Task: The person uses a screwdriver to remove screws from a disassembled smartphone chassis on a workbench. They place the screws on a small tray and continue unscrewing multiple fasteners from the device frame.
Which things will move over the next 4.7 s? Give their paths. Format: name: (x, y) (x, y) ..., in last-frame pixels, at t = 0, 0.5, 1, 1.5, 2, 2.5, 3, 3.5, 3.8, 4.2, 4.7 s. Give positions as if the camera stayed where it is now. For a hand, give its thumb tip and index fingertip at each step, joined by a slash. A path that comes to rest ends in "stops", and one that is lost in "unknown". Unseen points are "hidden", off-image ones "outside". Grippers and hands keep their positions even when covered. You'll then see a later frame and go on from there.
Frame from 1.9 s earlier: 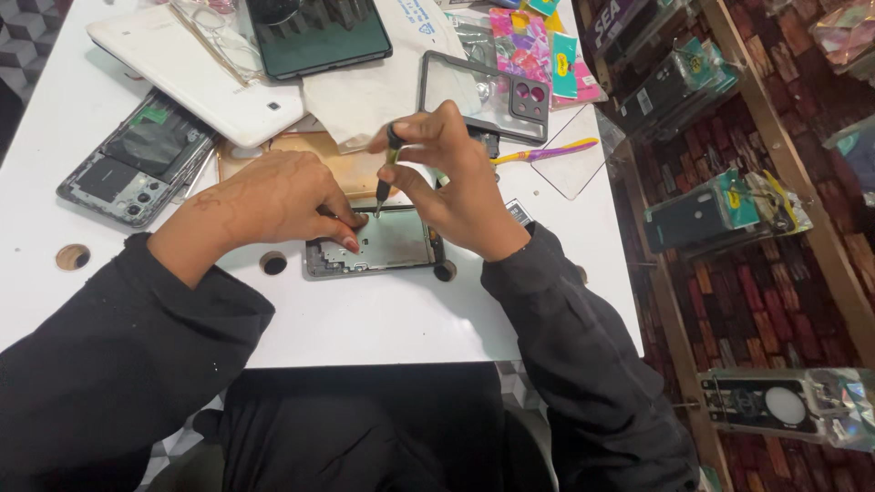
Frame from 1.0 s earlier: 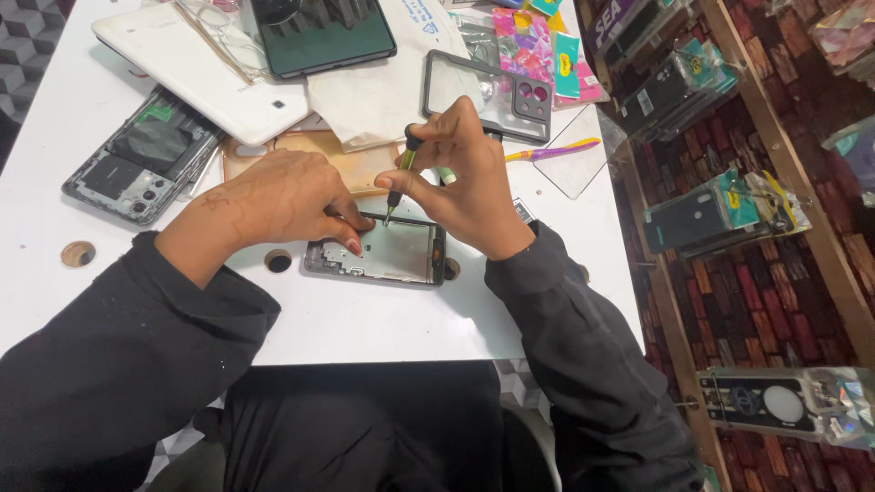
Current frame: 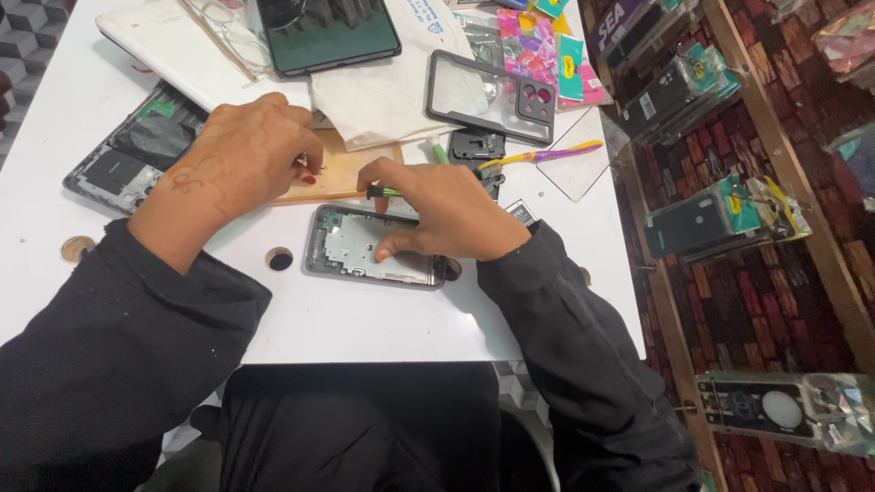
black and green precision screwdriver: (392, 193) (386, 191) (386, 182) (400, 167) (417, 160) (431, 153) (422, 189) (397, 202) (380, 210) stops
phone chassis with silver metal plate: (376, 247) (374, 245) (372, 238) (371, 237) (371, 237) (372, 237) (379, 234) (382, 233) (385, 233) stops
left hand: (304, 172)/(310, 172) (307, 176)/(315, 183) (331, 187)/(327, 180) (364, 171)/(365, 170) (367, 174)/(375, 163) (333, 286)/(367, 236) (347, 281)/(368, 235) (330, 244)/(340, 213) (330, 237)/(333, 172) (338, 237)/(326, 162) (340, 236)/(324, 164)
right hand: (376, 262)/(364, 187) (376, 242)/(361, 180) (371, 219)/(364, 165) (375, 177)/(377, 142) (390, 163)/(393, 133) (399, 163)/(404, 128) (397, 231)/(394, 187) (376, 236)/(367, 193) (360, 243)/(353, 203) stops

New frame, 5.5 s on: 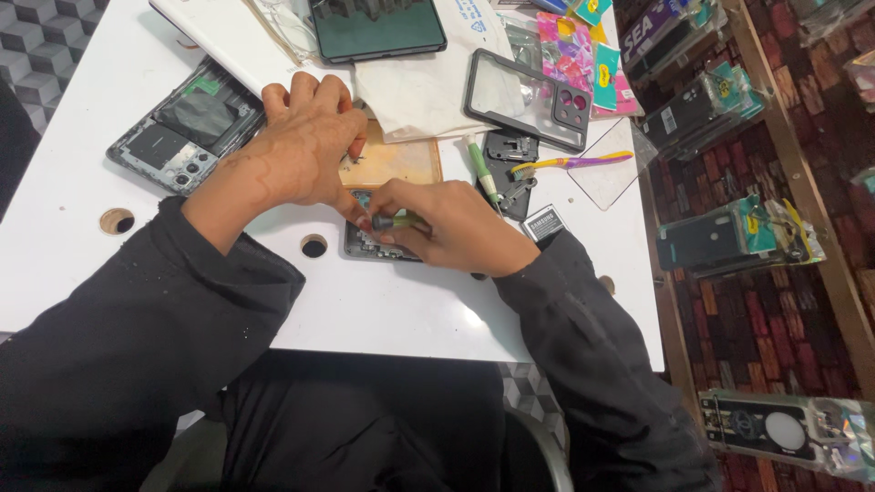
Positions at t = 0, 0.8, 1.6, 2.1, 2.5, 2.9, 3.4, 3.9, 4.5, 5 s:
black and green precision screwdriver: (401, 221) (383, 224) (391, 218) (425, 189) (416, 188) (415, 189) (406, 196) (400, 205) (400, 212) (408, 203)
left hand: (356, 228)/(349, 159) (356, 228)/(345, 161) (350, 224)/(343, 164) (364, 235)/(342, 167) (365, 240)/(340, 169) (363, 238)/(340, 169) (366, 239)/(341, 171) (363, 239)/(338, 170) (357, 237)/(335, 171) (358, 237)/(338, 164)
right hand: (389, 244)/(378, 212) (384, 239)/(384, 217) (382, 241)/(378, 203) (407, 197)/(406, 165) (429, 179)/(450, 159) (424, 179)/(445, 159) (414, 201)/(428, 175) (395, 230)/(429, 193) (375, 235)/(424, 184) (383, 223)/(440, 179)

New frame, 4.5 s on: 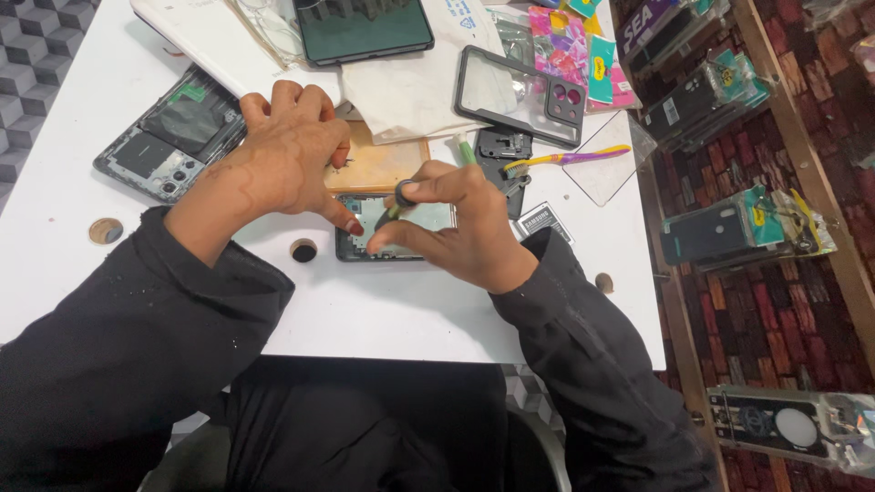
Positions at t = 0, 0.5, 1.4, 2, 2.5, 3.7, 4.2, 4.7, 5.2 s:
black and green precision screwdriver: (392, 213) (401, 204) (405, 204) (395, 209) (397, 207) (412, 170) stops
left hand: (355, 239)/(331, 174) (356, 239)/(334, 167) (353, 236)/(331, 186) (354, 240)/(343, 195) (358, 239)/(343, 196) (333, 174)/(334, 162) (325, 167)/(332, 170) (329, 164)/(332, 166) (313, 164)/(327, 165)
right hand: (369, 238)/(415, 184) (377, 225)/(432, 179) (385, 215)/(439, 185) (398, 208)/(418, 188) (391, 210)/(419, 186) (396, 180)/(442, 142) (400, 176)/(447, 140) (401, 174)/(448, 140) (392, 180)/(433, 142)

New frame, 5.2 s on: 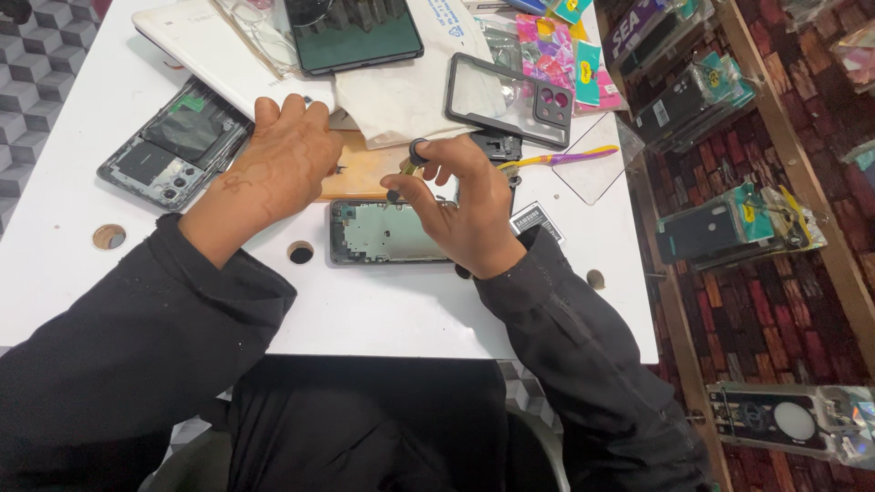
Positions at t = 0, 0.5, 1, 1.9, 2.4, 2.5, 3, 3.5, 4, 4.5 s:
black and green precision screwdriver: (406, 172) (443, 147) (446, 181) (444, 163) (417, 212) (416, 220) (420, 226) (421, 224) (490, 150) (466, 129)
left hand: (310, 172)/(323, 172) (378, 157)/(378, 152) (401, 163)/(405, 165) (386, 126)/(375, 135) (370, 200)/(322, 178) (376, 210)/(325, 182) (365, 234)/(320, 197) (365, 233)/(319, 198) (394, 246)/(340, 216) (383, 233)/(332, 202)
right hand: (386, 184)/(425, 146) (433, 153)/(446, 122) (405, 162)/(404, 143) (420, 154)/(422, 146) (395, 229)/(402, 215) (395, 240)/(396, 224) (403, 246)/(394, 232) (403, 242)/(392, 230) (464, 130)/(463, 119) (448, 137)/(514, 80)

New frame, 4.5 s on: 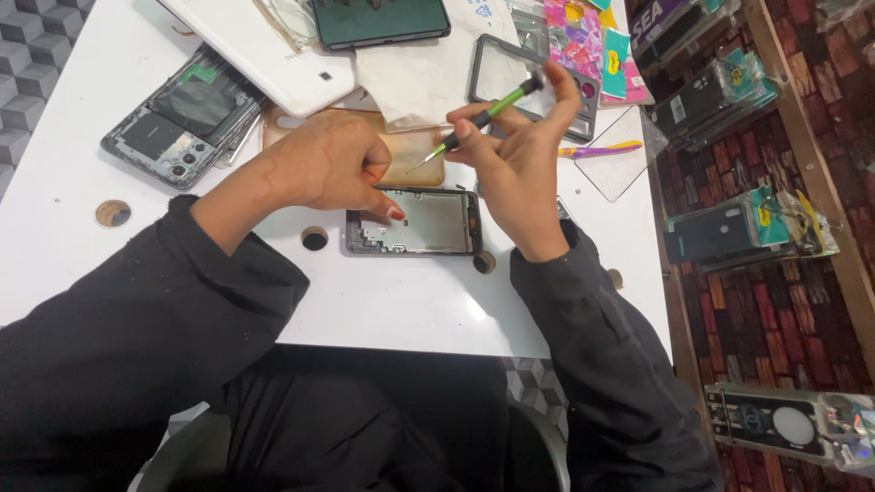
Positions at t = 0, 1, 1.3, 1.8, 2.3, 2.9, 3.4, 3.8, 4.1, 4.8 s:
black and green precision screwdriver: (485, 116) (431, 169) (426, 179) (430, 174) (416, 193) (422, 192) (423, 199) (427, 195) (435, 193) (433, 190)
left hand: (392, 220)/(341, 186) (387, 229)/(342, 194) (387, 231)/(336, 191) (387, 230)/(338, 193) (388, 231)/(337, 192) (398, 246)/(398, 217) (405, 240)/(396, 220) (384, 221)/(379, 200) stops
right hand: (467, 124)/(539, 68) (412, 193)/(449, 119) (422, 200)/(439, 132) (415, 198)/(446, 129) (416, 212)/(437, 155) (431, 194)/(453, 165) (416, 203)/(435, 175) (420, 197)/(462, 174) (412, 207)/(475, 162) (415, 200)/(468, 164)

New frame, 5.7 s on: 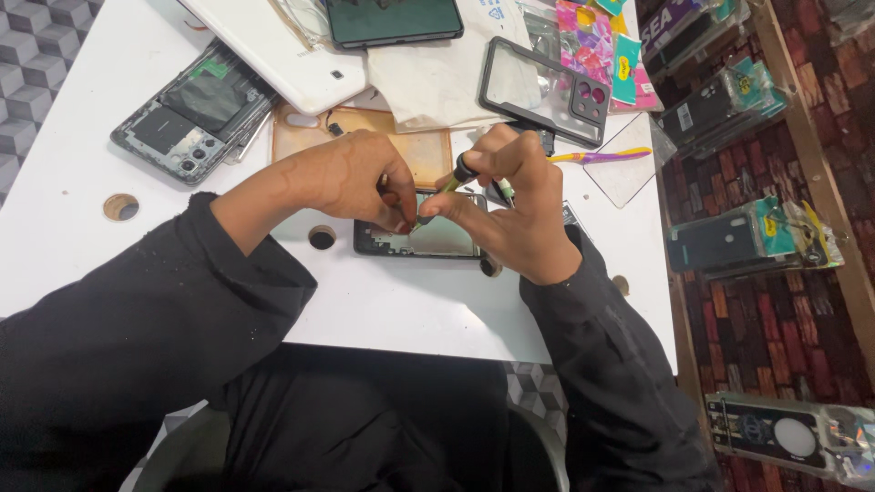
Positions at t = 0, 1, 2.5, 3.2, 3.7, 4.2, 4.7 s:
black and green precision screwdriver: (444, 191) (439, 190) (452, 160) (468, 140) (466, 126) (454, 131) (460, 130)
left hand: (396, 232)/(412, 220) (394, 236)/(405, 221) (355, 118)/(364, 119) (366, 150)/(367, 144) (390, 170)/(400, 170) (384, 173)/(395, 175) (404, 137)/(408, 134)
right hand: (424, 208)/(488, 167) (430, 195)/(472, 163) (435, 159)/(480, 125) (454, 137)/(505, 103) (445, 131)/(480, 92) (435, 132)/(460, 96) (454, 133)/(448, 100)

